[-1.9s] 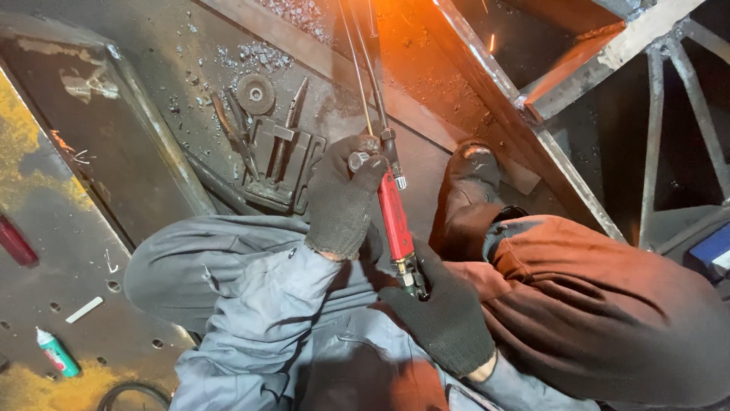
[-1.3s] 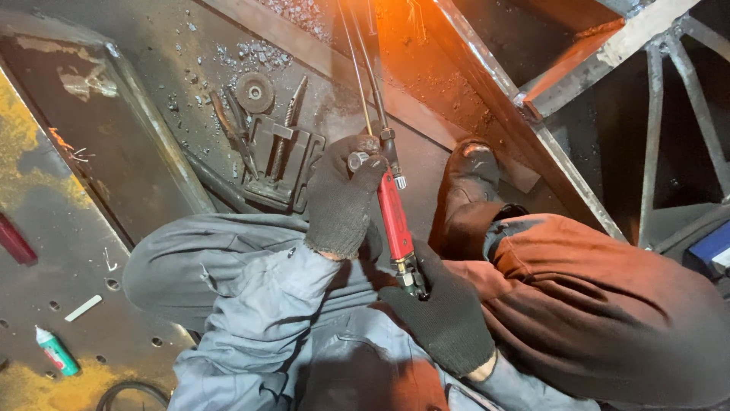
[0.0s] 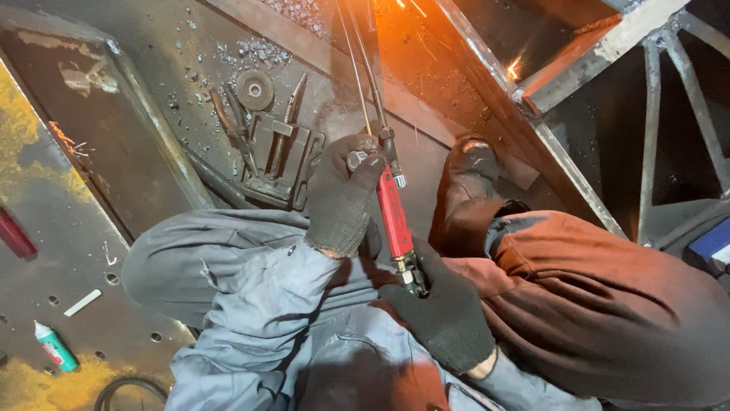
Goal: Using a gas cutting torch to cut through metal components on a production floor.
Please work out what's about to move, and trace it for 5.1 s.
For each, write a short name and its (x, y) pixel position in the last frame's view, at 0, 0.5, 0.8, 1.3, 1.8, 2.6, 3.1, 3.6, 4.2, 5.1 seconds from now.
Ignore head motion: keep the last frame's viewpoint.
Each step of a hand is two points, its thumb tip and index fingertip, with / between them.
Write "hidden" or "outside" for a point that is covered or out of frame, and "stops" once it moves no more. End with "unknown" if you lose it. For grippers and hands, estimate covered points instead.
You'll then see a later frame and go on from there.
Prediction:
right hand: (385, 298)/(398, 245) (387, 298)/(401, 242) (387, 299)/(401, 244) (388, 298)/(405, 245) (396, 300)/(411, 255) (390, 295)/(406, 241) stops

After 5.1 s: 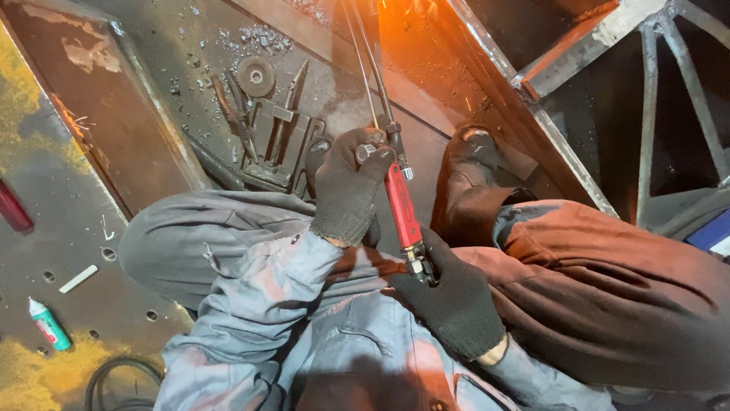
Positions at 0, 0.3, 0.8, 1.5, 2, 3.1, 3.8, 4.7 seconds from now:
right hand: (391, 287)/(410, 233) (392, 288)/(408, 233) (395, 288)/(409, 235) (397, 287)/(414, 232) (399, 286)/(413, 232) (403, 287)/(416, 231) stops

